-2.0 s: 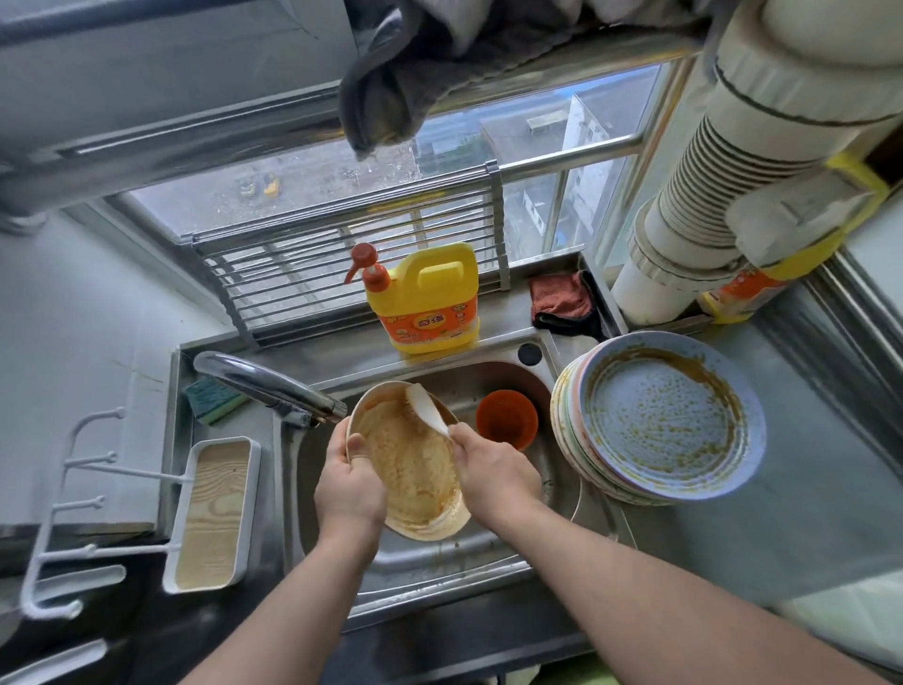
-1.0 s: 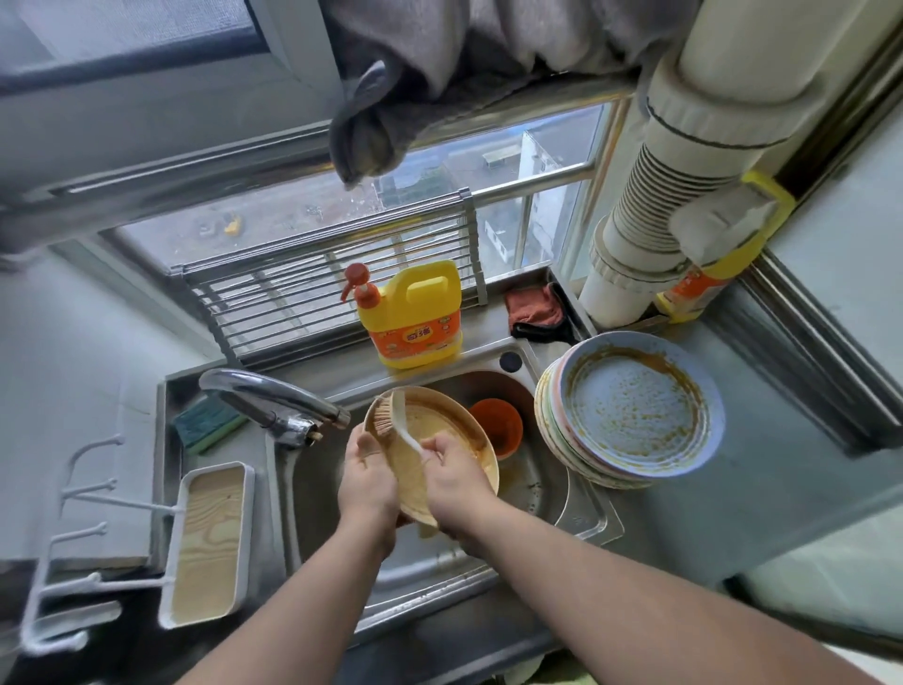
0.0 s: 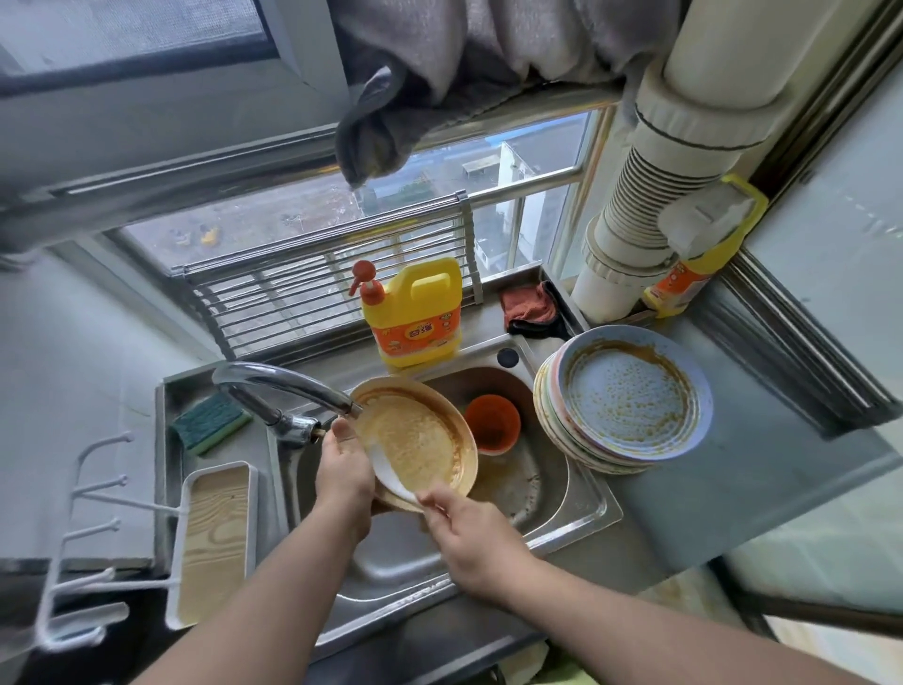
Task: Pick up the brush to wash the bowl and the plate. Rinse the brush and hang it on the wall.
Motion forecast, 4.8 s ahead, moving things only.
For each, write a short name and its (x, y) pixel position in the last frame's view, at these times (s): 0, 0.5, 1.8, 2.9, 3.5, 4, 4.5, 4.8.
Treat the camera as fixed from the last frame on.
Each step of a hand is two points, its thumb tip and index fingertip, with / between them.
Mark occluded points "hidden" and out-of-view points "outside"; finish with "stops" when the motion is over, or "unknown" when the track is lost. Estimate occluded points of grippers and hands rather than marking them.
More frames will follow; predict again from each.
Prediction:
cream plate: (411, 441) (404, 457) (416, 524) (421, 516) stops
white dish brush: (405, 494) (427, 488) (489, 468) (468, 492) (450, 472) (491, 473) (488, 476) (480, 473)
left hand: (343, 414)/(355, 422) (340, 430)/(357, 436) (376, 543)/(351, 530) (330, 428)/(343, 431) (334, 442)/(330, 439) (405, 410)/(417, 435) (399, 405)/(413, 414) (397, 406)/(415, 413)
right hand: (426, 504)/(419, 502) (441, 499)/(432, 493) (497, 473)/(501, 482) (471, 490)/(465, 512) (445, 465)/(439, 485) (490, 468)/(484, 495) (487, 470)/(481, 496) (478, 467)/(474, 495)

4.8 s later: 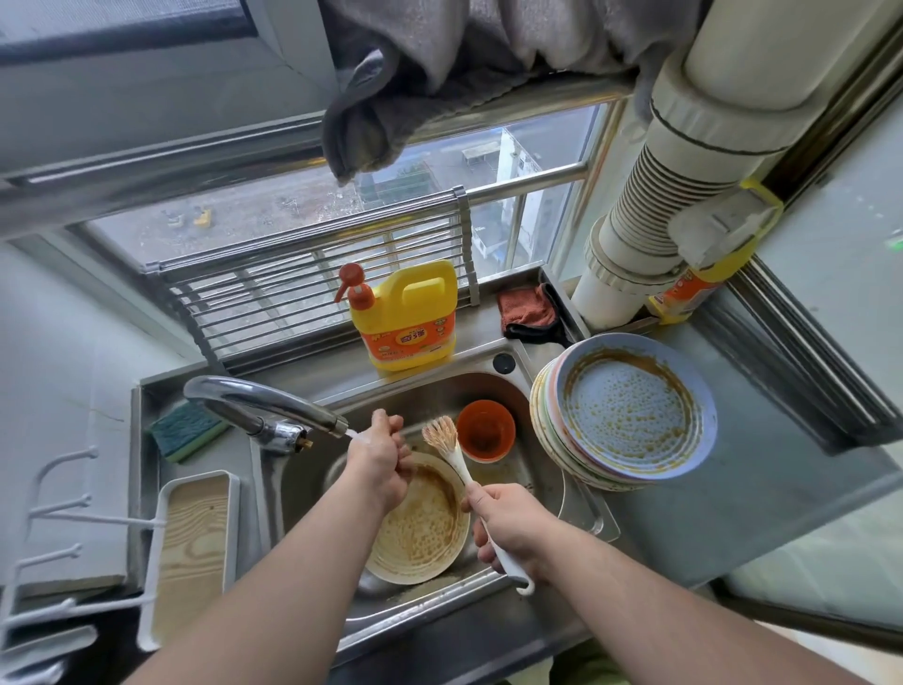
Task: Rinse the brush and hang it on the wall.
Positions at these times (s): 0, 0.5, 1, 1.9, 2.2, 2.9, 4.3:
white dish brush: (473, 490) (442, 452) (396, 442) (413, 435) (443, 438) (452, 445) (425, 431)
left hand: (386, 416)/(405, 424) (374, 429)/(389, 430) (352, 464)/(356, 452) (362, 439)/(373, 449) (387, 430)/(388, 443) (404, 426)/(404, 430) (367, 401)/(389, 437)
right hand: (470, 484)/(465, 513) (404, 447)/(403, 465) (355, 449)/(354, 450) (377, 426)/(377, 440) (402, 435)/(406, 439) (412, 449)/(409, 445) (387, 427)/(389, 432)

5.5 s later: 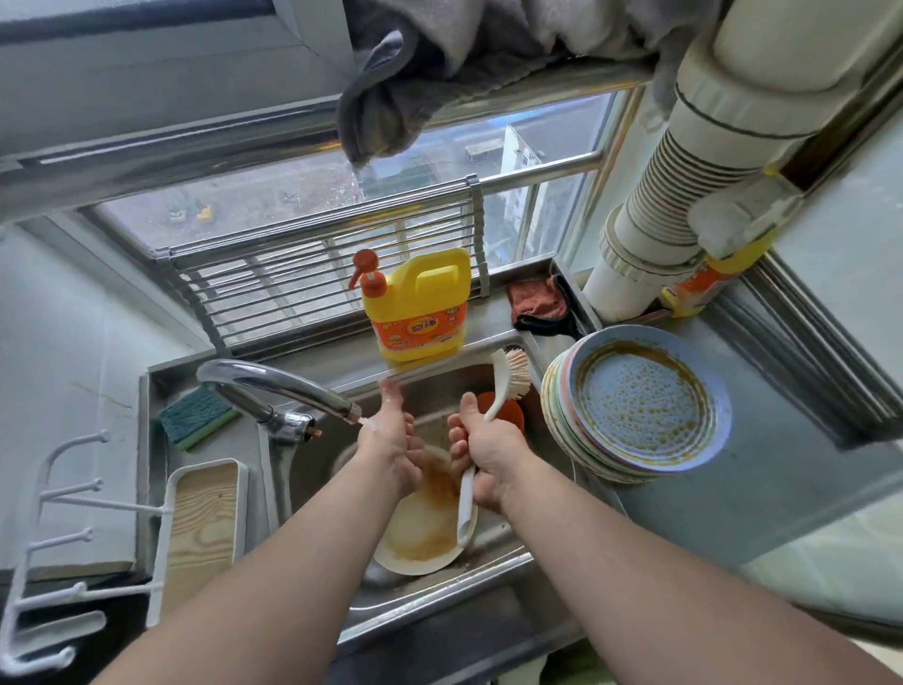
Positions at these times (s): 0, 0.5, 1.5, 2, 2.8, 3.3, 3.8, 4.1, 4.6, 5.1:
white dish brush: (483, 431) (430, 444) (470, 427) (422, 456) (451, 443) (463, 440) (455, 430) (480, 424) (415, 408) (471, 415)
left hand: (393, 376)/(410, 417) (377, 406)/(399, 431) (411, 383)/(422, 406) (352, 436)/(387, 438) (406, 434)/(410, 427) (378, 428)/(396, 430) (374, 421)/(389, 417) (404, 422)/(414, 415) (334, 424)/(347, 413) (394, 420)/(408, 411)
right hand: (462, 397)/(445, 425) (383, 441)/(387, 448) (444, 413)/(442, 435) (415, 450)/(416, 456) (457, 442)/(456, 439) (483, 432)/(485, 435) (470, 424)/(473, 429) (498, 415)/(501, 422) (429, 392)/(431, 394) (486, 396)/(489, 400)

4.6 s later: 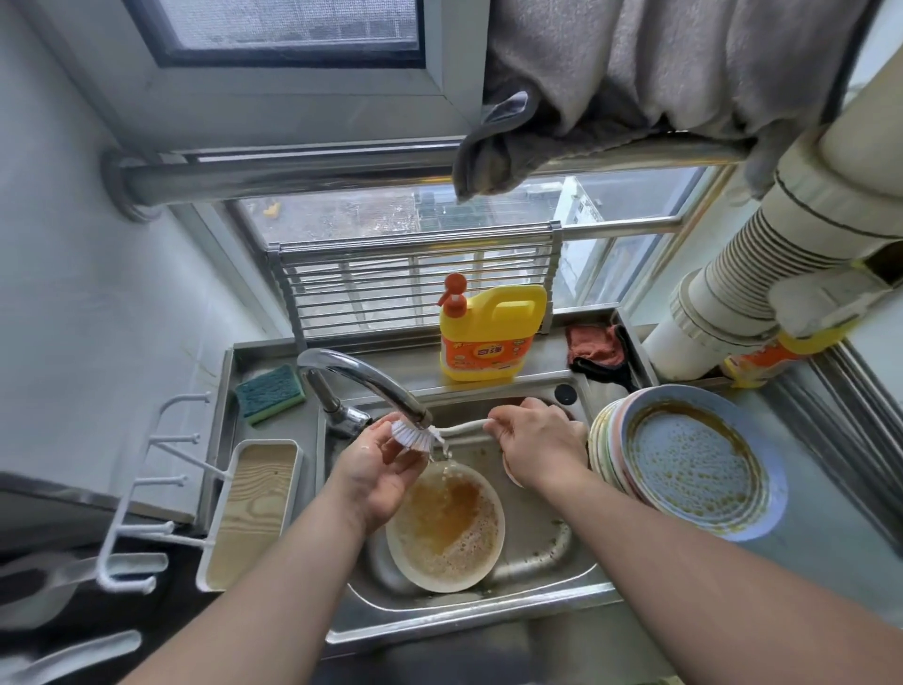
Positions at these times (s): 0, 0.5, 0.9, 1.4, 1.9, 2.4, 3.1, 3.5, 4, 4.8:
white dish brush: (471, 427) (522, 443) (493, 444) (492, 431) (502, 424) (487, 430) (483, 453) (507, 471) (470, 476) (477, 467)
left hand: (395, 427)/(406, 419) (451, 434)/(464, 428) (422, 430)/(439, 434) (423, 433)/(439, 434) (434, 424)/(451, 430) (411, 426)/(434, 431) (411, 426)/(431, 441) (423, 427)/(453, 444) (390, 435)/(421, 455) (419, 466)/(433, 452)
right hand: (489, 413)/(488, 416) (541, 428)/(541, 432) (515, 430)/(510, 434) (512, 410)/(510, 415) (522, 406)/(523, 409) (506, 408)/(509, 415) (497, 444)/(507, 460) (521, 466)/(540, 498) (483, 468)/(511, 507) (534, 467)/(509, 466)

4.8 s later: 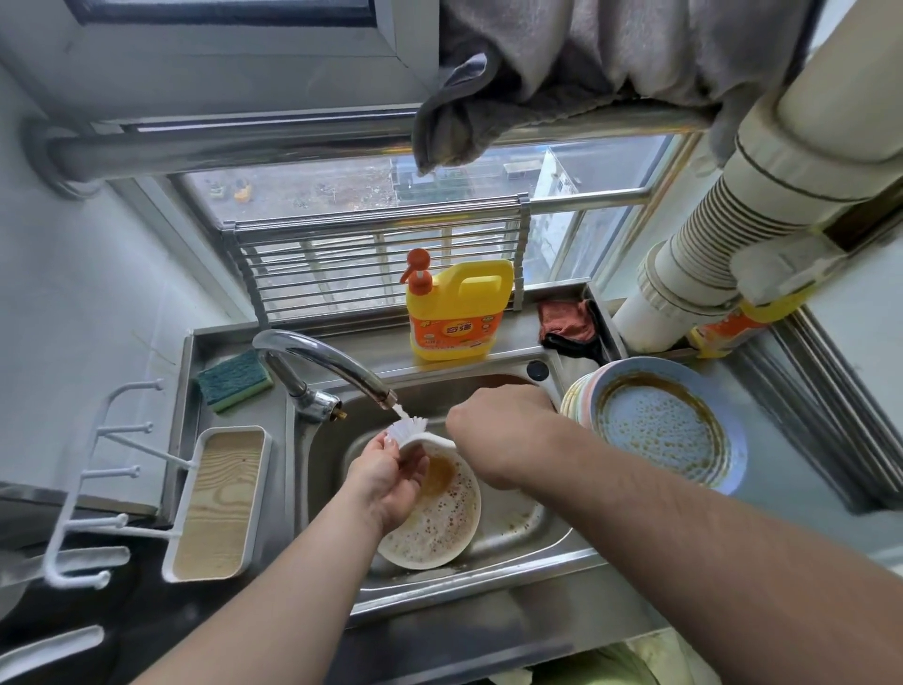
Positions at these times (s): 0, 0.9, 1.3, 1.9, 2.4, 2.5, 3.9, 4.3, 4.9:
white dish brush: (446, 445) (489, 468) (472, 460) (470, 462) (470, 439) (473, 433) (551, 498) (406, 252) outside
left hand: (390, 447)/(404, 432) (406, 439)/(410, 415) (390, 424)/(393, 409) (390, 420)/(392, 410) (414, 414)/(403, 403) (416, 423)/(407, 410) (494, 477)/(488, 459) (480, 325)/(471, 321) outside
right hand: (499, 441)/(475, 442) (520, 481)/(512, 470) (493, 465)/(497, 469) (490, 464)/(495, 464) (495, 431)/(490, 420) (492, 411)/(488, 405) (527, 489)/(541, 500) (329, 189)/(347, 185) outside

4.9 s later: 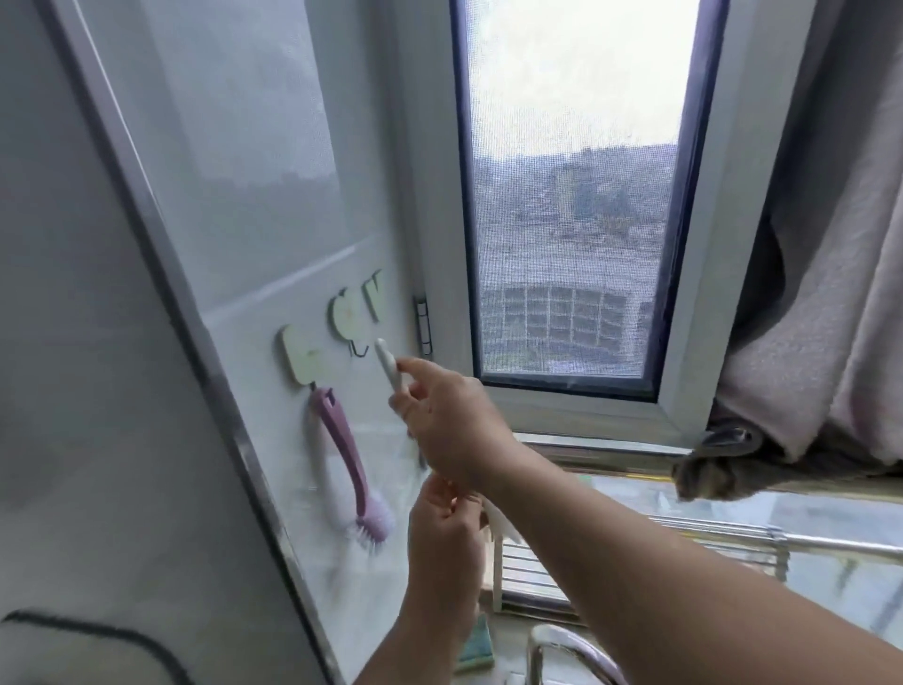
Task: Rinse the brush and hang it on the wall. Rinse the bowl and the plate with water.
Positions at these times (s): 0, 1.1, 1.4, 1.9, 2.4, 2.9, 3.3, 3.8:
white dish brush: (423, 431) (420, 457) (724, 629) outside outside stops
left hand: (470, 491)/(484, 468) (451, 500)/(465, 481) outside/(701, 676) outside outside outside outside outside
right hand: (393, 391)/(388, 363) (386, 413)/(380, 398) (670, 563)/(679, 532) outside outside outside outside outside

